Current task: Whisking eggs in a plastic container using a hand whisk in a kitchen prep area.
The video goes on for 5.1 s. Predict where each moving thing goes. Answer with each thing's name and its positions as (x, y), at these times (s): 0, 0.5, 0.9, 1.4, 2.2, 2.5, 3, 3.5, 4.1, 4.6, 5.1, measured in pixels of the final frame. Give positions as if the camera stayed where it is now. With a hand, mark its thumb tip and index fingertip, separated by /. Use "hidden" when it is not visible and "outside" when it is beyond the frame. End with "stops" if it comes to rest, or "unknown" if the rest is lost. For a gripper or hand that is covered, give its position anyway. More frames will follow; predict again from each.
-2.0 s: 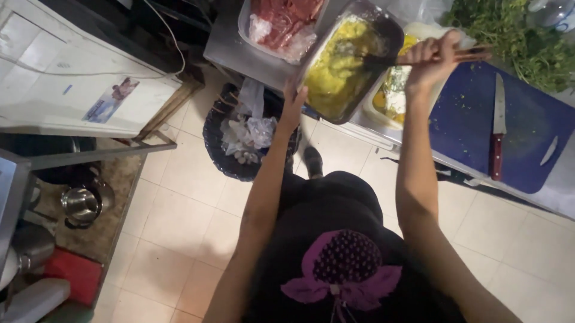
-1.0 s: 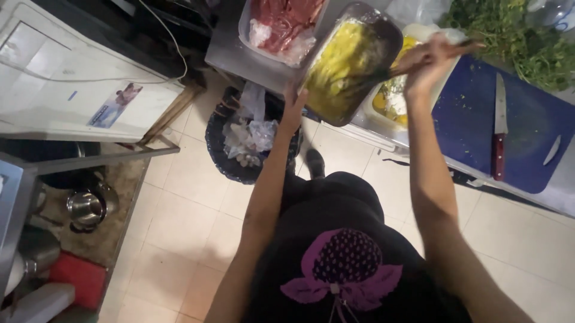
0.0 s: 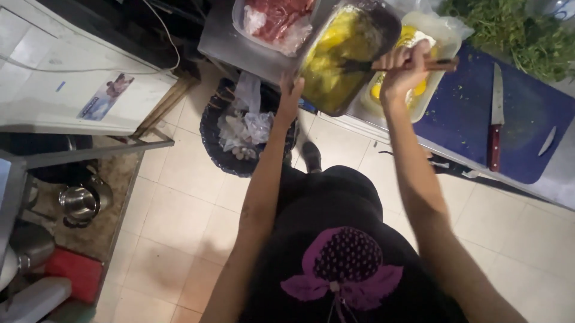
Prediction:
black whisk with copper handle: (388, 66) (400, 58) (401, 61) (342, 45) (404, 16) (416, 50) (391, 57) (398, 48) (402, 51) (409, 59) (381, 70)
right hand: (421, 42)/(412, 64) (435, 36)/(424, 55) (434, 31)/(426, 45) (337, 36)/(345, 40) outside/(423, 13) (448, 21)/(437, 44) (414, 29)/(414, 51) (424, 24)/(457, 38) (431, 25)/(417, 47) (433, 35)/(428, 53) (402, 42)/(408, 51)

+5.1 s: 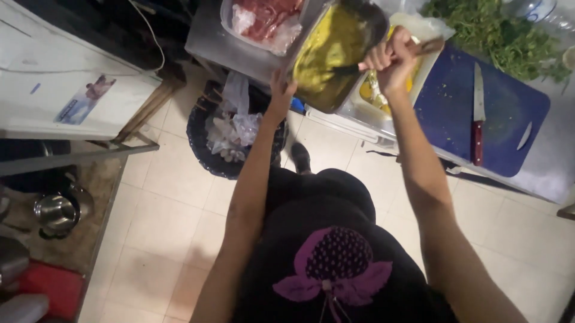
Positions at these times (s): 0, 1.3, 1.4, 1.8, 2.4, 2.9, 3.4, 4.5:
black whisk with copper handle: (377, 63) (410, 33) (389, 44) (405, 45) (407, 44) (384, 55) (381, 43) (380, 15)
right hand: (398, 35)/(403, 44) (433, 7)/(423, 29) (415, 13)/(409, 36) (429, 13)/(427, 31) (435, 17)/(425, 35) (427, 22)/(440, 27) (406, 15)/(400, 33) outside/(394, 2)

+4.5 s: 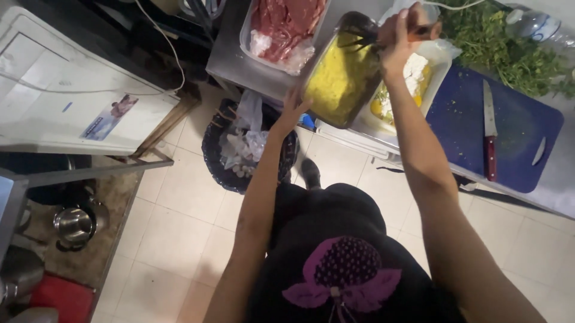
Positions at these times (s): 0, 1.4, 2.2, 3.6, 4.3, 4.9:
black whisk with copper handle: (391, 37) (379, 93) (403, 94) (409, 73) (389, 90) (407, 63)
left hand: (311, 98)/(300, 82) (302, 90)/(302, 82) (303, 89)/(300, 78) (300, 91)/(301, 83) stops
right hand: (399, 9)/(404, 25) (389, 88)/(388, 90) (413, 85)/(409, 91) (423, 68)/(406, 74) (412, 75)/(402, 81) (412, 57)/(403, 64)

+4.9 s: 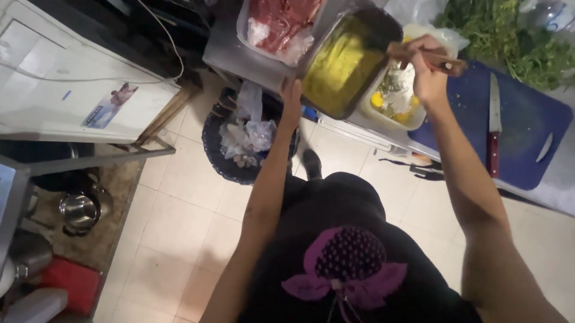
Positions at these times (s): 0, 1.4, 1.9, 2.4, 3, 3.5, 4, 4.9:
black whisk with copper handle: (404, 54) (390, 83) (413, 57) (397, 71) (393, 61) (407, 58) (411, 49) (394, 73)
right hand: (410, 47)/(401, 55) (409, 70)/(403, 79) (423, 50)/(421, 54) (413, 48)/(401, 64) (408, 49)/(403, 57) (422, 51)/(416, 56) (424, 49)/(423, 50) (402, 67)/(401, 67)

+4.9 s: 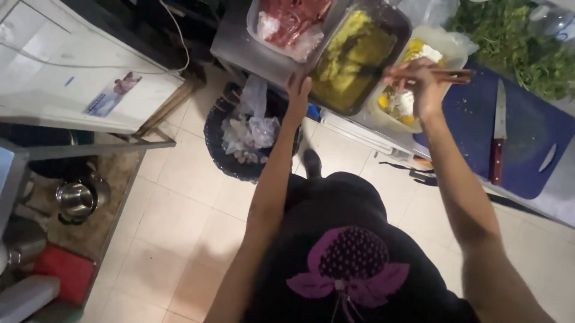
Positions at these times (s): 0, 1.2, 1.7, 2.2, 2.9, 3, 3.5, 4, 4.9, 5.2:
black whisk with copper handle: (401, 74) (398, 86) (412, 73) (402, 50) (405, 73) (434, 42) (404, 44) (399, 89) (419, 70) (419, 65)
right hand: (409, 69)/(407, 69) (402, 80)/(400, 83) (425, 68)/(421, 69) (401, 41)/(396, 47) (420, 53)/(405, 65) (436, 36)/(416, 52) (404, 41)/(397, 41) (410, 78)/(404, 85) (427, 64)/(424, 67) (428, 54)/(415, 68)

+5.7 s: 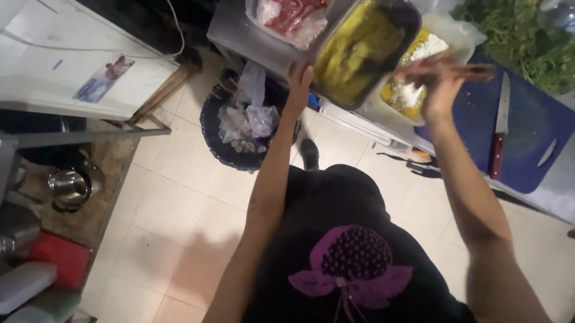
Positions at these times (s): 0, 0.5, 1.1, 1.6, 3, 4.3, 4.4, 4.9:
black whisk with copper handle: (418, 72) (402, 87) (390, 79) (414, 64) (408, 78) (425, 67) (431, 53) (442, 45)
right hand: (424, 60)/(417, 67) (417, 75)/(423, 73) (409, 65)/(404, 72) (427, 53)/(419, 58) (416, 63)/(406, 74) (430, 61)/(424, 66) (446, 52)/(442, 58) (437, 52)/(443, 57)

